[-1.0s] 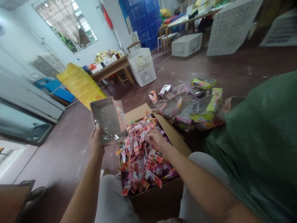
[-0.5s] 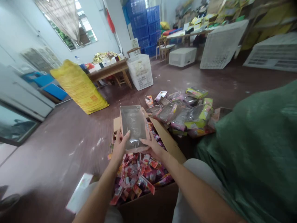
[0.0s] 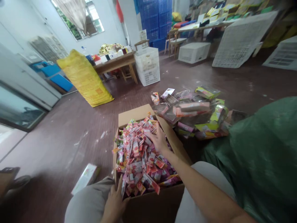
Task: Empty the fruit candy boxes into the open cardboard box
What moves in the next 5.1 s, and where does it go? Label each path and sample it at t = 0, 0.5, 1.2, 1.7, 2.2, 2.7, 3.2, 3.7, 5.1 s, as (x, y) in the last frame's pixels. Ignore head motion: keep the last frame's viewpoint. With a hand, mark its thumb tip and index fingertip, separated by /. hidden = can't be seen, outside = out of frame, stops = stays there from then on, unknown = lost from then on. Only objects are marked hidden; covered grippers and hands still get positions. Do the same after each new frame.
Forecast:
green and white candy box: (85, 179) (85, 179) (85, 179) (85, 179) (85, 179) (85, 179) (85, 179) (85, 179) (94, 177)
pile of candy packets: (141, 155) (141, 154) (142, 153) (142, 152) (146, 154) (144, 155) (148, 156) (148, 151) (151, 143)
left hand: (123, 195)/(121, 176) (119, 166)/(120, 157) (145, 178)/(139, 162) (149, 175)/(142, 154) (154, 181)/(147, 161) (142, 147)/(137, 137) (140, 133)/(136, 129) (127, 138)/(123, 127) (94, 175)/(91, 177)

